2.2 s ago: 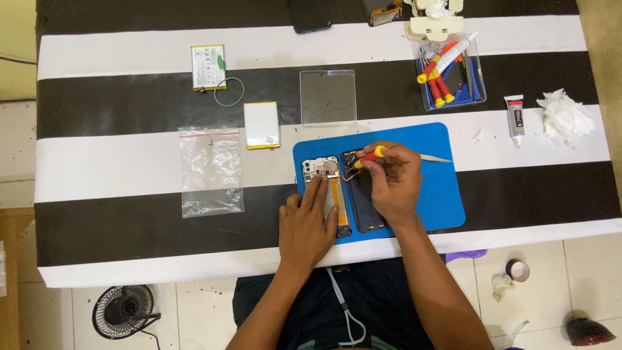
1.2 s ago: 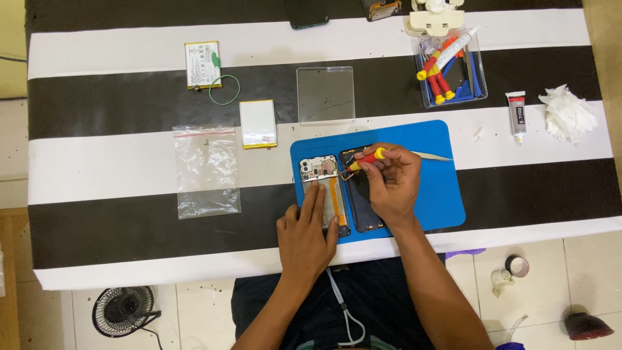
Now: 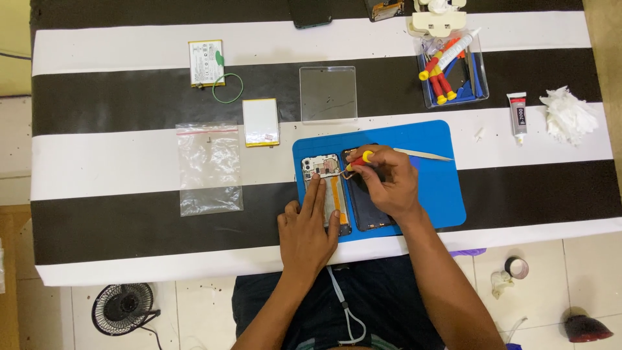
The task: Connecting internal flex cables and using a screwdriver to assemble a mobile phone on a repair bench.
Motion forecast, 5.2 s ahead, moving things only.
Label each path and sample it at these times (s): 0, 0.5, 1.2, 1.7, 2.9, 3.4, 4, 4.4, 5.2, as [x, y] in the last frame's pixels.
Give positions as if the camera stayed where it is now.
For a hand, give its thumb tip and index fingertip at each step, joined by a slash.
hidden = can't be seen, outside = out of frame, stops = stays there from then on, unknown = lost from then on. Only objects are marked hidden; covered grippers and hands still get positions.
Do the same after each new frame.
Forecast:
red and yellow screwdriver: [358, 162] [360, 160] [345, 160] [346, 161] [346, 159] [346, 159] [388, 156] stops
left hand: [335, 212]/[321, 181] [335, 213]/[317, 182] [317, 214]/[317, 198] [317, 214]/[315, 179] [318, 214]/[314, 179] [318, 214]/[315, 178] [311, 188]/[315, 178] [312, 179]/[311, 175] [311, 177]/[310, 175]
right hand: [352, 163]/[366, 157] [355, 163]/[373, 154] [342, 163]/[361, 154] [344, 163]/[364, 155] [345, 160]/[364, 152] [345, 161]/[364, 153] [390, 144]/[397, 129] [342, 178]/[338, 166] [368, 164]/[366, 152]

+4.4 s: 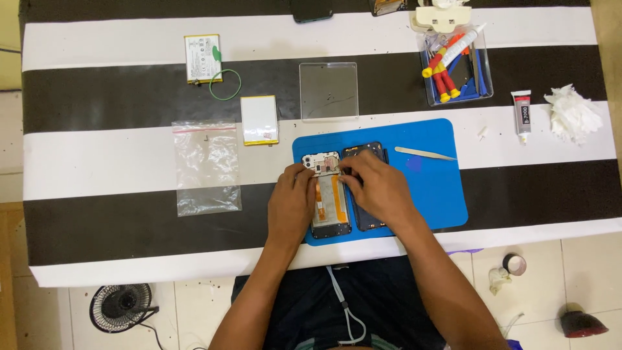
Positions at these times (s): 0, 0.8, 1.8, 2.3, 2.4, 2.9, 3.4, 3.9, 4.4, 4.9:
red and yellow screwdriver: [391, 157] [390, 160] [366, 170] [355, 174] [354, 174] stops
right hand: [343, 177]/[339, 164] [370, 163]/[369, 151] [341, 173]/[339, 172] stops

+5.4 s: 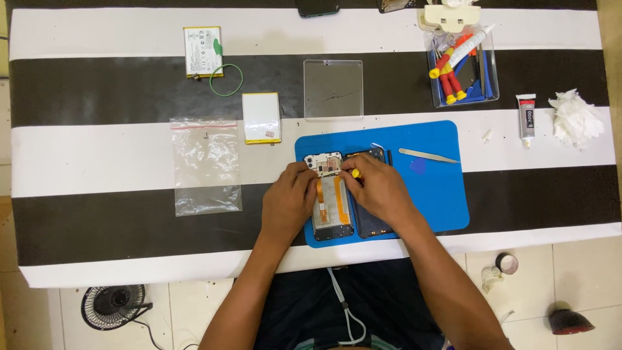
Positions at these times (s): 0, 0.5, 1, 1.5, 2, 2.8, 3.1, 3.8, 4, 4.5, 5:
red and yellow screwdriver: [356, 173] [354, 180] [359, 172] [358, 165] [378, 168] [419, 174] [418, 180] [406, 194] [407, 195] [405, 195] [396, 166]
left hand: [312, 178]/[313, 177] [314, 179]/[313, 177] [313, 179]/[313, 178] [311, 177]/[311, 177] [312, 180]/[314, 175] [314, 197]/[320, 180] stops
right hand: [345, 174]/[342, 168] [344, 178]/[343, 174] [347, 174]/[346, 169] [343, 173]/[343, 168] [341, 184]/[334, 180] [417, 175]/[426, 148] [413, 182]/[443, 153] [401, 200]/[413, 177] [403, 199]/[413, 177] [401, 200]/[410, 178] [391, 168]/[419, 142]

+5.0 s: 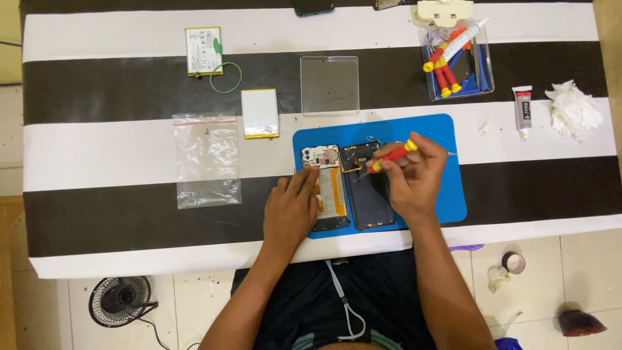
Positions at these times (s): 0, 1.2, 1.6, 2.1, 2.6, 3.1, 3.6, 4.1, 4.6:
red and yellow screwdriver: [390, 157] [354, 144] [353, 144] [352, 145] [334, 163] [329, 153] [318, 158] [322, 154] [326, 158]
right hand: [386, 159]/[412, 132] [347, 147]/[372, 126] [345, 147]/[371, 125] [345, 148]/[370, 127] [327, 164]/[335, 151] [324, 160]/[332, 140] [313, 163]/[309, 145] [316, 160]/[320, 142] [322, 163]/[325, 153]

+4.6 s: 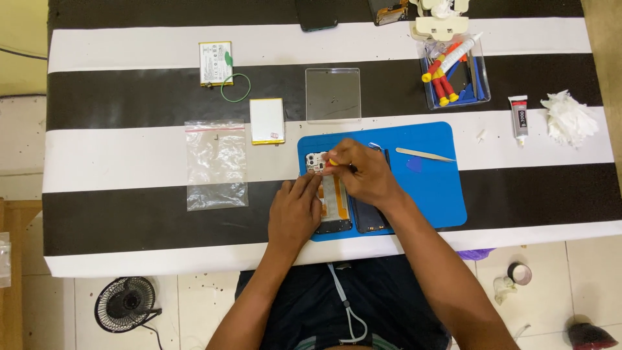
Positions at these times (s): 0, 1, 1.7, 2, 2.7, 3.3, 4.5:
red and yellow screwdriver: [330, 162] [324, 154] [323, 159] [321, 156] [335, 155] [370, 142] [375, 157]
left hand: [314, 195]/[319, 177] [313, 195]/[319, 176] [312, 195]/[320, 173] [303, 191]/[307, 169] [303, 192]/[308, 176] [303, 191]/[306, 177] [316, 190]/[316, 172]
right hand: [326, 168]/[329, 158] [318, 161]/[327, 156] [323, 162]/[318, 150] [323, 159]/[318, 151] [330, 162]/[337, 150] [367, 145]/[389, 127] [371, 158]/[388, 145]

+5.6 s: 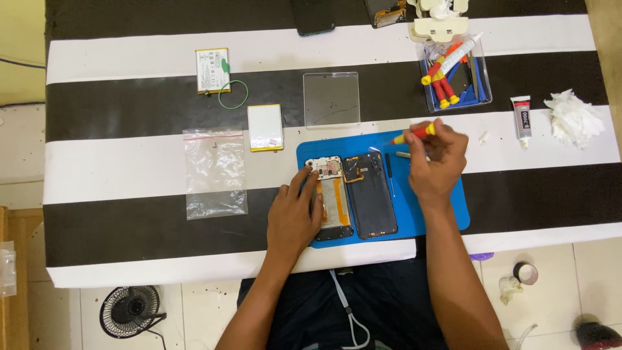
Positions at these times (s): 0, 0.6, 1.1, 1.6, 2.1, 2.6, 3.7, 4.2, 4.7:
red and yellow screwdriver: [412, 135] [363, 82] [363, 84] [375, 100] [381, 160] stops
right hand: [412, 134]/[434, 122] [361, 81]/[374, 69] [360, 84]/[374, 72] [371, 100]/[391, 87] [378, 160]/[402, 146] [375, 166]/[396, 152] [375, 166]/[397, 152] [381, 164]/[404, 150] [381, 163]/[403, 149]

